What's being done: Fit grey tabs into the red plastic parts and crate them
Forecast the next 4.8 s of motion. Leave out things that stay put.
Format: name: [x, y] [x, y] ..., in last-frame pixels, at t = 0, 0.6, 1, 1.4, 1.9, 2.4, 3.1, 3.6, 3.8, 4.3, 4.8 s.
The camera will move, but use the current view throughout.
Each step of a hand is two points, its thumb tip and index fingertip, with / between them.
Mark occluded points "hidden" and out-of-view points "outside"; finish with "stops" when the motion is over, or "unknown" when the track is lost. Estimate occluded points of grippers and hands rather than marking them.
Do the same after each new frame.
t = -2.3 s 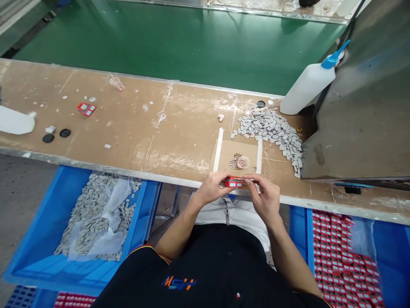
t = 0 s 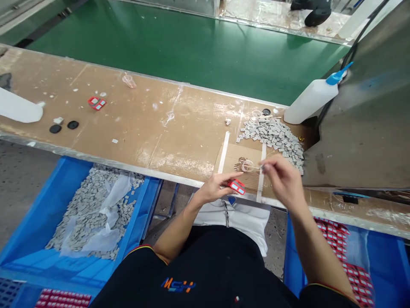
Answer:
small grey tab: [261, 168] [240, 184] [239, 186] [238, 187] hidden hidden hidden hidden hidden hidden hidden
left hand: [235, 191]/[242, 176] [238, 193]/[237, 185] [236, 193]/[234, 187] [236, 193]/[235, 190] [234, 193]/[233, 193] [239, 198]/[240, 188] [235, 190]/[235, 191] [237, 191]/[233, 192] [236, 190]/[232, 192] [241, 195]/[244, 183] [238, 195]/[242, 185]
right hand: [263, 161]/[256, 164] [243, 182]/[238, 185] [243, 188]/[237, 191] [241, 191]/[239, 191] [240, 194]/[239, 198] [242, 193]/[242, 181] [240, 193]/[236, 183] [241, 192]/[237, 185] [241, 192]/[236, 186] [243, 191]/[240, 187] [239, 190]/[239, 194]

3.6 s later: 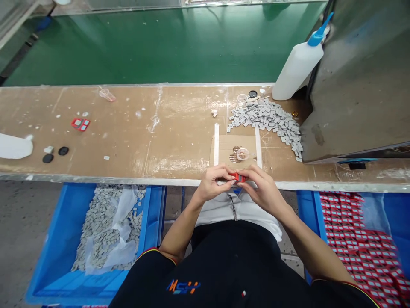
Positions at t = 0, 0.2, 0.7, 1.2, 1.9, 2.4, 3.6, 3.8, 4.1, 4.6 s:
red plastic part: [237, 177] [238, 177] [235, 177] [233, 179] [245, 189] hidden hidden hidden hidden hidden
thin wooden glue stick: [249, 154] [249, 154] [249, 154] [249, 154] [249, 154] [249, 154] [249, 154] [248, 152] [248, 151] [246, 167]
left hand: [235, 181]/[232, 183] [234, 180]/[231, 184] [240, 185]/[241, 172] [237, 185]/[240, 174] [238, 194]/[242, 170] [238, 181]/[237, 173] [236, 184]/[229, 172] [236, 180]/[234, 168] [237, 178]/[237, 169] [234, 177]/[238, 169]
right hand: [238, 182]/[233, 175] [239, 181]/[233, 176] [241, 180]/[237, 177] [237, 180]/[237, 184] [259, 191]/[259, 195] outside [253, 161]/[254, 149] [250, 153]/[246, 153] [253, 150]/[250, 152] [250, 167]/[246, 167]

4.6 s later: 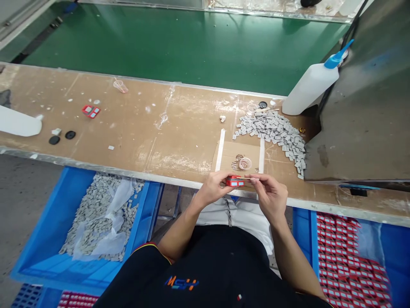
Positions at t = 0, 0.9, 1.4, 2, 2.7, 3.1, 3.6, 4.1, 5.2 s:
red plastic part: [235, 181] [234, 182] [233, 182] [229, 184] [230, 186] [228, 188] [226, 191] [224, 189] [250, 214]
thin wooden glue stick: [247, 177] [244, 178] [251, 163] stops
small grey tab: hidden hidden hidden [265, 141] [265, 149] [240, 184] [235, 184] hidden hidden
left hand: [234, 185]/[239, 178] [234, 186]/[238, 178] [234, 185]/[238, 179] [232, 187]/[237, 180] [232, 188]/[239, 176] [233, 190]/[236, 180] [231, 190]/[235, 186] [229, 189]/[233, 187] [239, 199]/[241, 199]
right hand: [251, 178]/[247, 178] [248, 179]/[243, 181] [253, 163]/[249, 157] [267, 141]/[265, 142] [268, 149]/[268, 152] [242, 182]/[244, 187] [238, 182]/[239, 189] [237, 190]/[236, 195] [241, 201]/[239, 186]

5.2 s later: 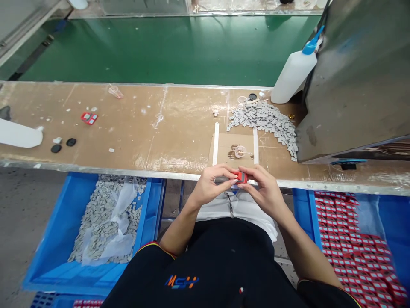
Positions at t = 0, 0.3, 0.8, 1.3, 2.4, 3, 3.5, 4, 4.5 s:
red plastic part: [240, 177] [246, 175] [240, 174] [246, 181] hidden outside hidden hidden hidden
red plastic part: hidden hidden hidden hidden hidden [248, 188] [232, 171] [236, 170] [236, 171]
thin wooden glue stick: [246, 152] [246, 152] [246, 152] [246, 152] [246, 152] [246, 152] [245, 149] [249, 158] [244, 165]
left hand: [236, 181]/[238, 181] [237, 181]/[237, 184] [243, 184]/[244, 173] [246, 190]/[250, 178] [234, 171]/[229, 171] [254, 201]/[261, 176] [238, 178]/[238, 167] stops
right hand: [238, 182]/[235, 170] [240, 183]/[237, 174] [244, 179]/[242, 180] [246, 186]/[244, 188] outside [254, 196]/[241, 183] [245, 149]/[243, 152] [256, 157]/[254, 157] [247, 166]/[244, 167]

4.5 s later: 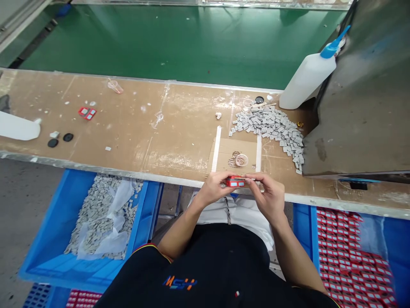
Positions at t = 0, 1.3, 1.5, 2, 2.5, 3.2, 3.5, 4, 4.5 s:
red plastic part: [236, 181] [234, 181] [234, 182] [235, 186] [232, 188] [244, 187] [245, 192] [244, 188] [239, 190]
thin wooden glue stick: [244, 177] [248, 159] stops
small grey tab: hidden [271, 137] [277, 142] [238, 182] [236, 185] hidden hidden hidden hidden
left hand: [238, 186]/[240, 178] [238, 187]/[240, 179] [236, 187]/[242, 172] [236, 191]/[237, 182] [234, 190]/[235, 186] [245, 199]/[248, 190] [246, 201]/[244, 201] [251, 203]/[251, 185] [253, 213]/[251, 196]
right hand: [247, 180]/[244, 180] [271, 137]/[267, 140] [276, 144]/[272, 147] [240, 180]/[239, 184] [239, 186]/[239, 194] [246, 197]/[247, 186] [248, 202]/[246, 192] [258, 200]/[255, 189] [248, 202]/[251, 206]

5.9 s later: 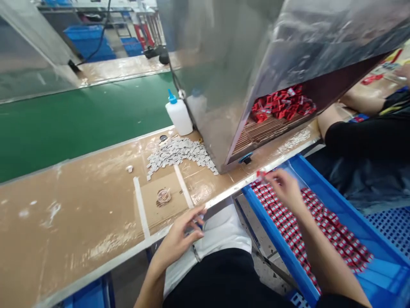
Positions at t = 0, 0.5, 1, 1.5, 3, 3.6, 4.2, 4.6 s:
red plastic part: [261, 175] [288, 142] [288, 142] [288, 142] hidden hidden hidden hidden
red plastic part: hidden hidden hidden [190, 218] [163, 218] [167, 216] [166, 217] [164, 219]
thin wooden glue stick: [168, 192] [168, 192] [168, 192] [168, 192] [167, 192] [168, 208] [166, 210] [164, 193]
left hand: [205, 232]/[207, 210] [180, 223]/[181, 216] [178, 227]/[180, 220] [194, 234]/[191, 211] [168, 220]/[167, 214] stops
right hand: [263, 175]/[265, 181] [307, 117]/[301, 121] [261, 120]/[260, 116] [197, 215]/[194, 213] [164, 190]/[169, 191] [166, 207]/[167, 208] [165, 208]/[164, 210] [161, 194]/[162, 193]

